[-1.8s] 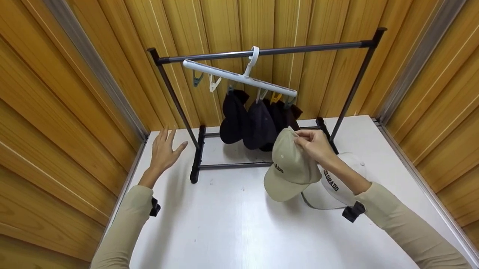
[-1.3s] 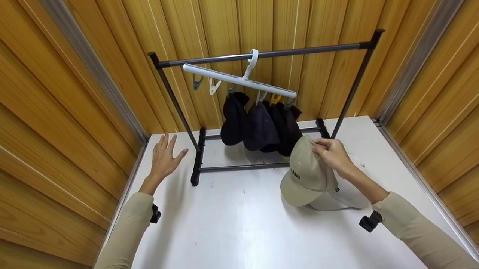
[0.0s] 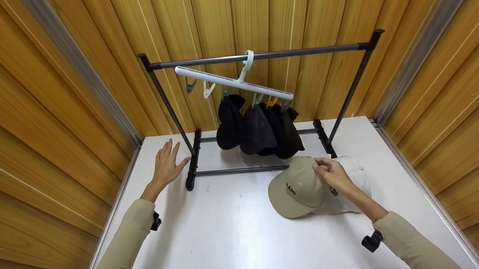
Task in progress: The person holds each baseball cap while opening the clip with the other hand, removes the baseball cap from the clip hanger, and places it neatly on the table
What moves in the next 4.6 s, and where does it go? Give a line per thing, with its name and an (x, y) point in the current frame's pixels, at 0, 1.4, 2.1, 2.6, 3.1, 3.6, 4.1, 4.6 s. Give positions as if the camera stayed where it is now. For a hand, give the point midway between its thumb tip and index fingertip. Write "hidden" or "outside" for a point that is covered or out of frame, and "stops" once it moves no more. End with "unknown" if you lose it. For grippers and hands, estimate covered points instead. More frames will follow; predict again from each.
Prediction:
beige baseball cap: (298, 188) (309, 192) (301, 203) stops
left hand: (188, 153) (189, 155) (215, 132) (230, 103) (232, 92) (232, 95) (234, 100) (237, 99)
right hand: (318, 165) (340, 173) (340, 163) (320, 153) (303, 148) (287, 137) (278, 136) (272, 128)

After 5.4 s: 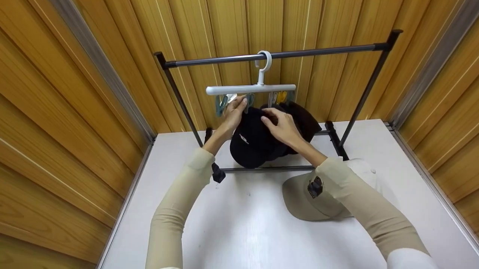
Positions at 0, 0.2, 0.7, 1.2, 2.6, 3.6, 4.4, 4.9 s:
black cap with white R logo: (252, 139) (253, 139) (251, 140) (253, 141) (262, 164) (275, 173) (281, 180) (287, 185)
left hand: (251, 99) (252, 99) (252, 98) (253, 98) (249, 101) (207, 130) (195, 147) (196, 151)
right hand: (266, 116) (263, 115) (260, 116) (260, 118) (262, 133) (277, 136) (283, 145) (289, 152)

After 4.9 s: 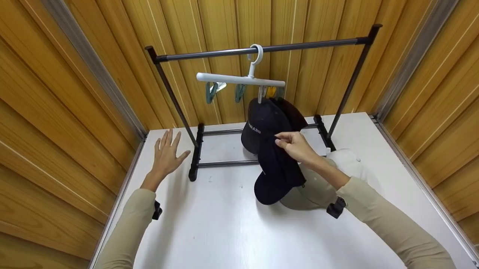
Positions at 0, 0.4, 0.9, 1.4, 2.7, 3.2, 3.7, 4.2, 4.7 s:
black cap with white R logo: (278, 172) (286, 177) (286, 178) (286, 181) (292, 187) stops
left hand: (188, 144) (188, 146) (189, 148) (188, 150) (189, 158) (193, 156) (209, 144) (229, 126) (249, 117)
right hand: (279, 142) (287, 149) (292, 157) (300, 166) (319, 174) (320, 175) (325, 170) (323, 157) (314, 148)

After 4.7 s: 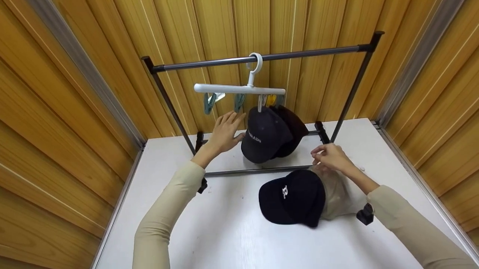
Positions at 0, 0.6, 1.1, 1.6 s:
left hand: (249, 126) (256, 110) (263, 99) (267, 95)
right hand: (317, 158) (308, 147) (295, 136) (282, 119)

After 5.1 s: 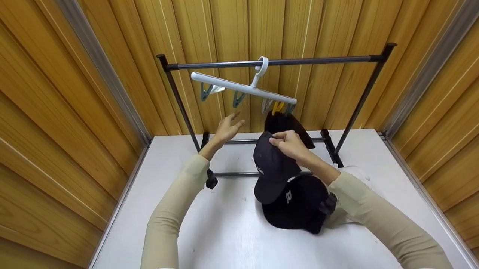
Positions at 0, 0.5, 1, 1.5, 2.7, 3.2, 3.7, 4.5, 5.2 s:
dark gray Colorado cap: (273, 167) (275, 170) (282, 175) (285, 179) (267, 195) (262, 199) (263, 202) (266, 205) (271, 203)
left hand: (246, 118) (229, 128) (217, 137) (208, 146) (194, 159) (190, 165) (188, 170) (185, 171) (190, 172)
right hand: (274, 141) (277, 144) (286, 147) (291, 153) (272, 175) (274, 184) (282, 187) (292, 187) (299, 186)

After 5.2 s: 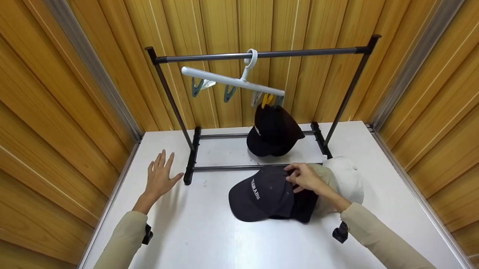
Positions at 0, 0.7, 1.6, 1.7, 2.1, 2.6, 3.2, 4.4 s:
dark gray Colorado cap: (263, 194) (269, 193) (272, 193) stops
left hand: (182, 166) (182, 164) (197, 159) (202, 157) (225, 151) (240, 142) (264, 121) (274, 97)
right hand: (289, 177) (295, 178) (298, 179) (299, 179) (300, 179) (301, 171) (298, 159) (283, 117)

